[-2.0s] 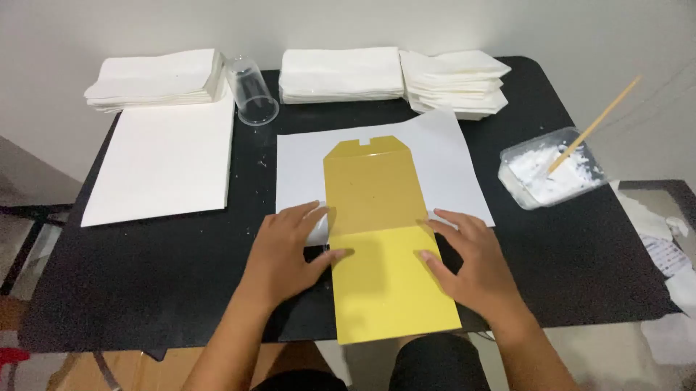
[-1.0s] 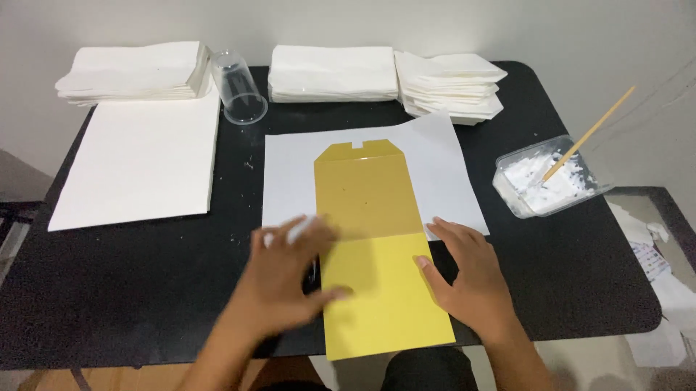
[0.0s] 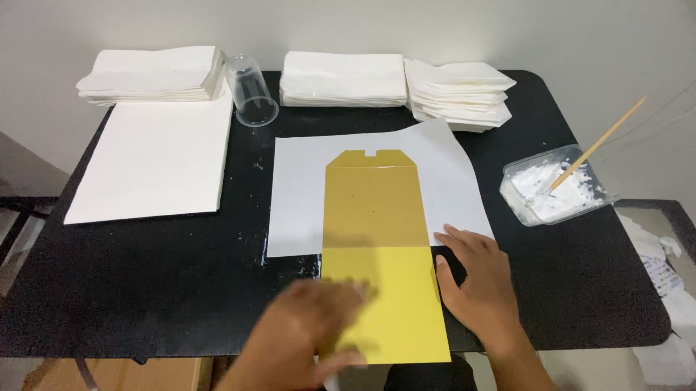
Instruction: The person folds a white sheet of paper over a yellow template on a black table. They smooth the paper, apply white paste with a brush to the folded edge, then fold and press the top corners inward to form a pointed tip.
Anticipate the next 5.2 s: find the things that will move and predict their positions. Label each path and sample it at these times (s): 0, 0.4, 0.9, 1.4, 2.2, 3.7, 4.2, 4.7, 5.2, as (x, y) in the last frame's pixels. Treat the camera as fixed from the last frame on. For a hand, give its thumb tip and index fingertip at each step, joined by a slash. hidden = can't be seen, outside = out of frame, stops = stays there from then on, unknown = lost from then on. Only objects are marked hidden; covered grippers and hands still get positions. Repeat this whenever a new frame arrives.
left hand: (365, 360)/(371, 293) (307, 181)/(283, 152) (317, 180)/(305, 152) (313, 170)/(295, 143) (301, 155)/(290, 137) (302, 151)/(283, 128) (290, 158)/(286, 167) (301, 161)/(289, 164) (294, 154)/(293, 144)
right hand: (442, 260)/(436, 236) (434, 258)/(440, 232) (428, 263)/(438, 234) (429, 261)/(439, 231) (427, 262)/(436, 234) (428, 262)/(435, 233) (416, 288)/(425, 247) (409, 364)/(376, 311) (445, 347)/(395, 326)

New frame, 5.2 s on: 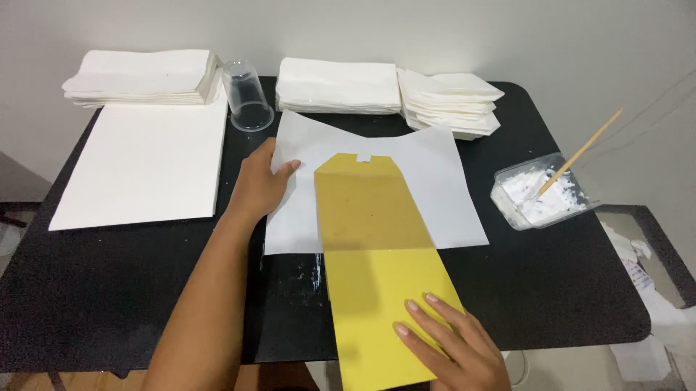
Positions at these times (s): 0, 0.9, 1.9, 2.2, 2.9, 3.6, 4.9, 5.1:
yellow cardboard template: (384, 261) (380, 268) (379, 260) (369, 264) (373, 263) stops
left hand: (295, 161)/(293, 152) (298, 168)/(289, 168) (296, 173)/(286, 158) (297, 172)/(287, 164) (298, 174)/(286, 173) (296, 174)/(287, 172) (329, 180)/(324, 160) (369, 221)/(366, 179)
right hand: (450, 351)/(401, 332) (404, 389)/(395, 343) (410, 364)/(388, 329) (408, 367)/(380, 339) (420, 364)/(384, 338) (405, 369)/(386, 336) (387, 380)/(396, 327) (412, 346)/(418, 301)

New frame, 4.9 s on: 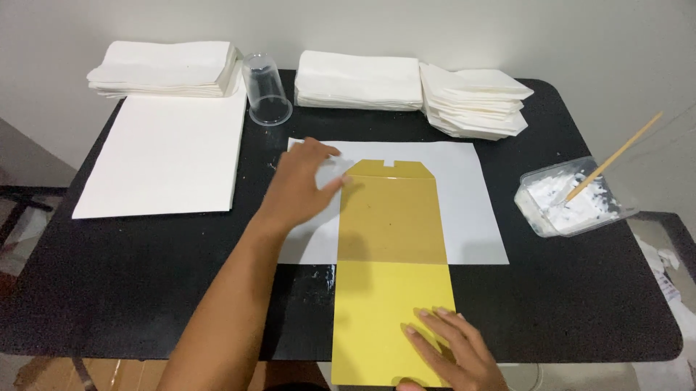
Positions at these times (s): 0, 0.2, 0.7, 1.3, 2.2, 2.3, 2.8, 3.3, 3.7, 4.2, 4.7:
left hand: (346, 178)/(340, 157) (385, 222)/(383, 178) (399, 235)/(389, 182) stops
right hand: (398, 385)/(409, 332) (425, 352)/(433, 306) (441, 331)/(459, 269) (465, 289)/(467, 252) (465, 272)/(459, 243) (465, 271)/(460, 240) (466, 269)/(460, 240) (466, 269)/(464, 236) (464, 266)/(476, 228) (458, 267)/(482, 221) (465, 268)/(472, 217)

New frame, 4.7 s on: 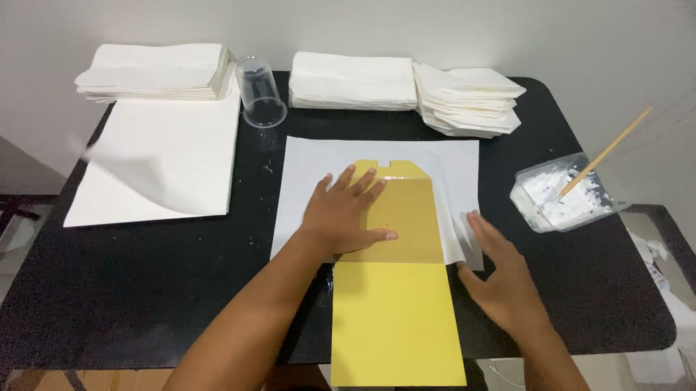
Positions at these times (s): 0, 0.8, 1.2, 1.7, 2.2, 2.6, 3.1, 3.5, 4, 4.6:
white paper sheet: (454, 200) (451, 203) (453, 199) (423, 230) (409, 228) (403, 199) (407, 213) (405, 165) (406, 211) (407, 203)
left hand: (397, 235)/(383, 181) (396, 232)/(384, 184) (392, 232)/(382, 184) (395, 229)/(382, 182) (385, 210)/(378, 167) (394, 229)/(388, 174) (381, 229)/(424, 184) (433, 239)/(436, 200) (420, 175)/(399, 115) (395, 137)/(390, 97)
right hand: (463, 265)/(468, 214) (465, 184)/(500, 153) (461, 173)/(489, 148) (394, 182)/(398, 149) (385, 176)/(389, 161) (425, 208)/(431, 191) (422, 280)/(429, 242) stops

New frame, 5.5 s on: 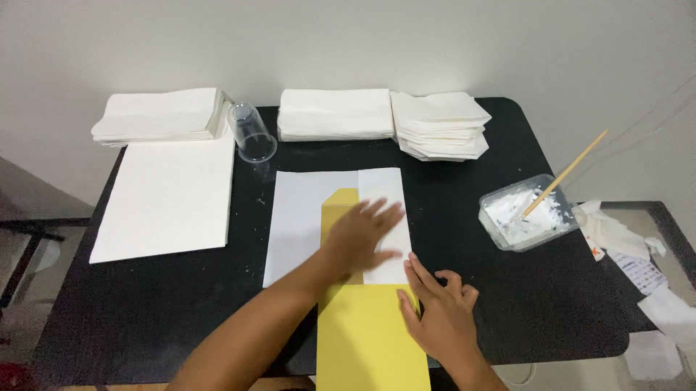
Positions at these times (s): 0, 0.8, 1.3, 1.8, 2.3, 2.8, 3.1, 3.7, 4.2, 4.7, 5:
white paper sheet: (380, 190) (369, 231) (369, 232) (368, 234) (361, 202) (363, 222) (365, 227) (363, 232) (358, 178) (378, 205) (363, 240)
left hand: (400, 255)/(403, 211) (363, 268)/(364, 248) (296, 225)/(280, 218) (353, 215)/(342, 230) (367, 226)/(365, 235) (373, 254)/(368, 219) stops
right hand: (402, 297)/(406, 263) (363, 208)/(363, 187) (361, 207)/(363, 186) (362, 207)/(364, 186) (370, 206)/(367, 189) (369, 202)/(367, 185) (363, 202)/(366, 185) (360, 204)/(365, 182) (321, 220)/(322, 202) (307, 186)/(320, 173) (343, 181)/(349, 171)

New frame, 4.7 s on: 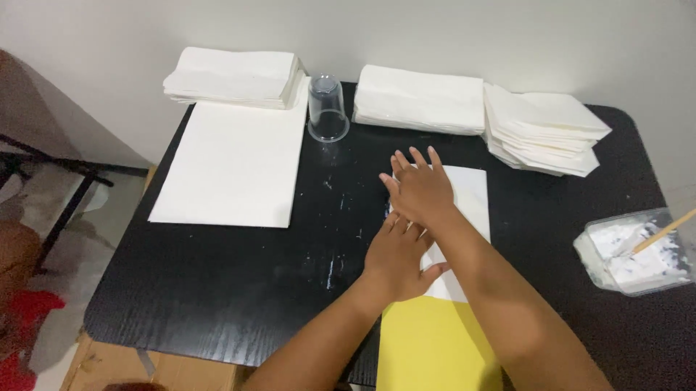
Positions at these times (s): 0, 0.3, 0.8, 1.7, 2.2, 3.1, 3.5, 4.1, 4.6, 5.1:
yellow cardboard template: (436, 311) (436, 311) (444, 309) (542, 375) (545, 382) stops
white paper sheet: (462, 212) (442, 249) (451, 232) (530, 273) (520, 270) (520, 270) (520, 270) (515, 269) (511, 267) (548, 273)
left hand: (448, 264)/(439, 227) (453, 263)/(442, 222) (449, 264)/(448, 220) (528, 310)/(524, 258) (530, 312)/(519, 257) (505, 323)/(493, 268) (506, 234)/(489, 195) outside/(492, 329) outside/(488, 319) outside
right hand: (382, 177)/(393, 163) (431, 180)/(436, 168) (477, 387)/(495, 377) outside (521, 329)/(529, 293) (526, 325)/(517, 303) (524, 323)/(517, 303) (537, 316)/(518, 298) (523, 289)/(515, 276) (493, 306)/(459, 284)

